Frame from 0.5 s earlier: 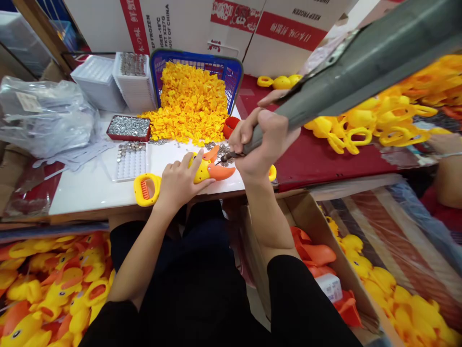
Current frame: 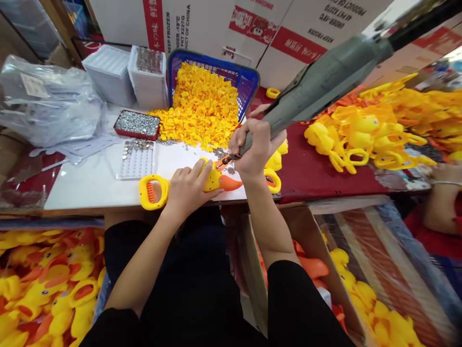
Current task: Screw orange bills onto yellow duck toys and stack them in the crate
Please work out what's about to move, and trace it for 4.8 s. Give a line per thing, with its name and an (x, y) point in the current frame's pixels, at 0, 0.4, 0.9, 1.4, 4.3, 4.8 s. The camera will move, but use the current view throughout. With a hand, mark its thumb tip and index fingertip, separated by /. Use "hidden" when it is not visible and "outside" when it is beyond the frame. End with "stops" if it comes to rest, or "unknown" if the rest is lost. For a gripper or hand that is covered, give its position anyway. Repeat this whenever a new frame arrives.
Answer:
grey electric screwdriver: (314, 89) (303, 90) (283, 86) hidden (399, 125) (399, 125)
right hand: (255, 104)/(249, 117) (236, 111)/(236, 117) (223, 116)/(229, 120) (225, 120)/(229, 118) (114, 210)/(114, 205) (110, 203)/(115, 190)

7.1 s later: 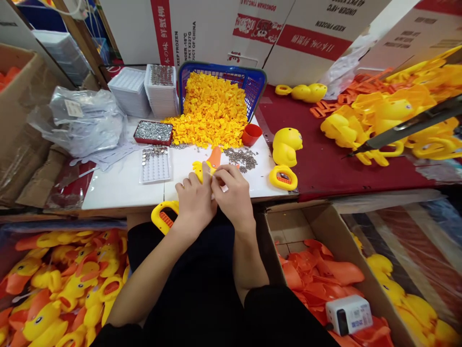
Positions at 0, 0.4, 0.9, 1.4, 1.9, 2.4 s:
yellow duck toy with orange bill: (195, 186) (205, 191) (209, 196) (213, 196) (213, 200) (219, 203)
white plastic pull strip: (222, 190) (228, 190) (235, 190) (239, 187) (236, 179) (212, 200)
left hand: (207, 190)/(202, 163) (205, 203)/(205, 170) (208, 206)/(204, 172) (212, 205)/(199, 179) (195, 172)/(188, 188) (199, 181)/(191, 193)
right hand: (214, 177)/(209, 182) (217, 177)/(213, 178) (217, 180)/(214, 178) (219, 180)/(215, 182) (227, 181)/(219, 187) (214, 181)/(225, 173)

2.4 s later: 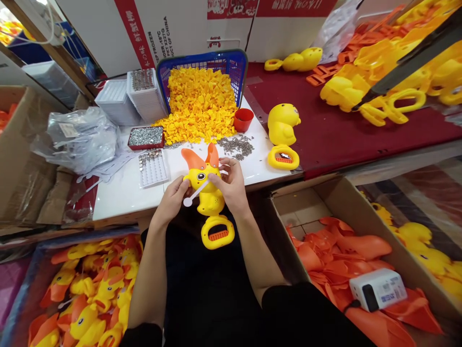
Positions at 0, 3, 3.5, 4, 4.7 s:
yellow duck toy with orange bill: (208, 195) (66, 278) stops
yellow duck toy without bill: (283, 134) (283, 134) (232, 181) (176, 233) (165, 231)
white plastic pull strip: (197, 192) (58, 287) stops
left hand: (192, 178)/(188, 191) (79, 276)/(77, 280) (145, 239)/(143, 230) (175, 233)/(144, 217) (131, 240)/(139, 234)

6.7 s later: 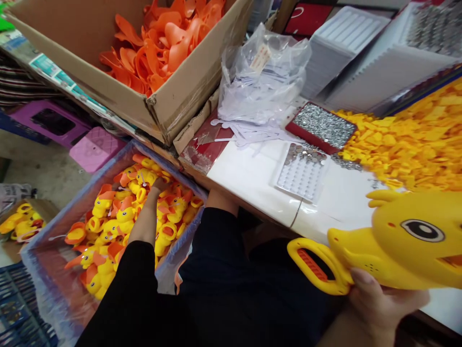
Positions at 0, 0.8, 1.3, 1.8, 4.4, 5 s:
yellow duck toy without bill: (390, 246) (398, 247) (387, 246) (366, 248) (374, 243) (285, 282)
right hand: (339, 258)/(365, 258) (342, 256)/(367, 258) (338, 256)/(363, 253) (333, 255)/(368, 247) (327, 256)/(342, 243) (277, 322)/(263, 265)

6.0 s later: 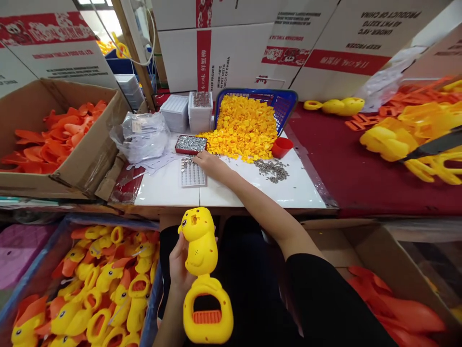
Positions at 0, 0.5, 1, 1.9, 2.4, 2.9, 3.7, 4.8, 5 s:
yellow duck toy without bill: (202, 260) (201, 258) (195, 259) (201, 262) (206, 261) (209, 261) (201, 269) (214, 282) (217, 281)
small silver button battery: hidden hidden hidden hidden hidden hidden (196, 165) (224, 227) (228, 227)
left hand: (182, 229)/(197, 218) (186, 228)/(195, 220) (183, 229)/(193, 224) (188, 230)/(191, 224) (194, 230)/(193, 223) (199, 230)/(196, 223) (190, 229)/(194, 222) (211, 234)/(202, 223) (214, 235)/(203, 223)
right hand: (199, 161)/(195, 164) (197, 164)/(196, 168) (196, 166)/(190, 169) (195, 165)/(190, 168) (194, 163)/(190, 167) (192, 161)/(188, 164) (198, 166)/(193, 167) (229, 235)/(218, 228) (234, 234)/(223, 226)

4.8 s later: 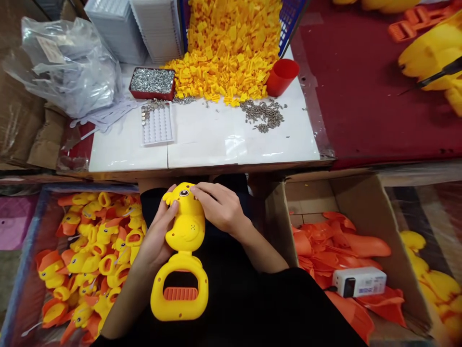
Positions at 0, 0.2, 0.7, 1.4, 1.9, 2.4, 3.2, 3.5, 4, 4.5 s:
yellow duck toy without bill: (185, 241) (187, 241) (185, 238) (191, 208) (199, 196) (199, 189) (193, 189) (190, 189) (185, 192) (188, 194)
small silver button battery: (192, 190) (196, 189) (208, 184) (201, 164) (206, 156) (208, 152) (201, 150) (199, 151) (193, 152) hidden
left hand: (179, 198)/(175, 186) (182, 199)/(177, 185) (175, 200)/(166, 183) (176, 174)/(163, 157) (193, 173)/(169, 148) (193, 162)/(170, 139) (185, 157)/(166, 136) (183, 156)/(167, 134) (173, 158)/(164, 140) (178, 160)/(166, 143)
right hand: (200, 198)/(184, 191) (205, 196)/(188, 190) (213, 184)/(206, 183) (210, 163)/(199, 165) (210, 158)/(200, 164) (209, 156)/(207, 155) (208, 152)/(200, 153) (204, 150)/(197, 158) (198, 151)/(190, 154) (203, 156)/(196, 165)

